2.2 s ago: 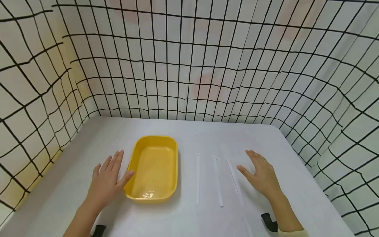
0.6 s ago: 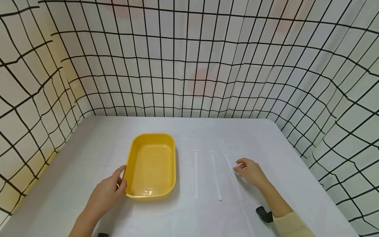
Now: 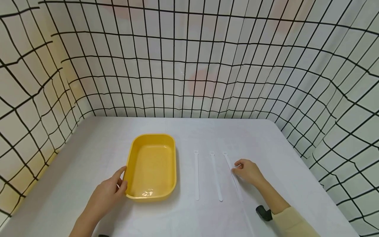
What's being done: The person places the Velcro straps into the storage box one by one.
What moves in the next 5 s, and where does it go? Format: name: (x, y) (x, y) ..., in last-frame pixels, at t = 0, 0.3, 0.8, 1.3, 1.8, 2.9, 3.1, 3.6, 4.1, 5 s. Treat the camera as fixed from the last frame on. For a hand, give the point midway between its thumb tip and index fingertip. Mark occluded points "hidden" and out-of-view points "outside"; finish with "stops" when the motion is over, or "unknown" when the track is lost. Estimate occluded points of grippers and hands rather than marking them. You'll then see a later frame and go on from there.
white Velcro strap: (233, 176) (233, 176) (233, 176) (234, 176) (235, 177) (237, 173) (236, 172) (235, 164) (228, 158) (212, 158)
right hand: (237, 168) (236, 168) (235, 170) (236, 171) (235, 171) (234, 165) (234, 163) (232, 156) (228, 152) (212, 152)

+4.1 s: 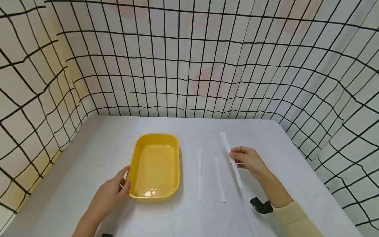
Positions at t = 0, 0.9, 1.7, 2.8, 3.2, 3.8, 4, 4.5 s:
white Velcro strap: (232, 159) (216, 159) (205, 159) (178, 162) (170, 163) (159, 165) (156, 167) (152, 168)
right hand: (232, 152) (216, 152) (206, 152) (180, 154) (173, 156) (161, 157) (159, 159) (154, 161)

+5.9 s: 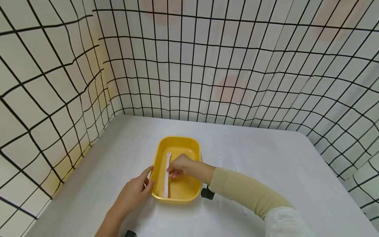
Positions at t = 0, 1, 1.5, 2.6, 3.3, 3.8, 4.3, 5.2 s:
right hand: (170, 171) (170, 172) (172, 164) (209, 157) (231, 162) (242, 163) (245, 169) (244, 175)

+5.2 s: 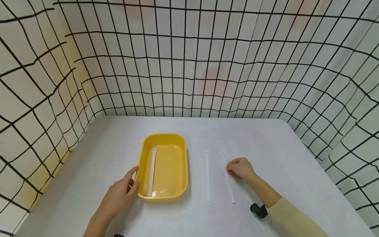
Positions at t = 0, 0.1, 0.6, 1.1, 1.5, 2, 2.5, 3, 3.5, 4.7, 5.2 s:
white Velcro strap: (228, 178) (228, 178) (228, 178) (228, 178) (228, 171) (227, 164) (223, 161) (217, 158) (208, 156) (186, 158) (179, 160)
right hand: (230, 166) (229, 167) (229, 171) (228, 169) (229, 162) (228, 156) (224, 153) (218, 150) (209, 149) (188, 150) (181, 151)

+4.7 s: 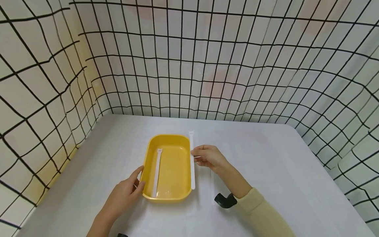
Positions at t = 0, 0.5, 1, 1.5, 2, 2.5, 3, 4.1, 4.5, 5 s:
white Velcro strap: (192, 160) (184, 161) (180, 162) (175, 161) (172, 163) (165, 165) (163, 170) (166, 172) stops
right hand: (194, 152) (187, 153) (183, 153) (180, 154) (175, 154) (169, 157) (166, 163) (171, 169) (173, 168) (175, 151)

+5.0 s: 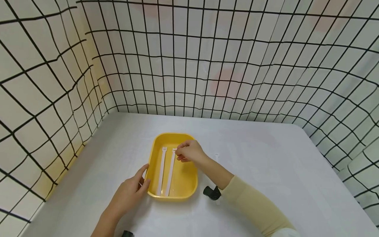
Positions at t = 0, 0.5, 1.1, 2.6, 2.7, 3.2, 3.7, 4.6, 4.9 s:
right hand: (179, 150) (196, 148) (211, 153) (222, 165) (222, 166) (219, 169) stops

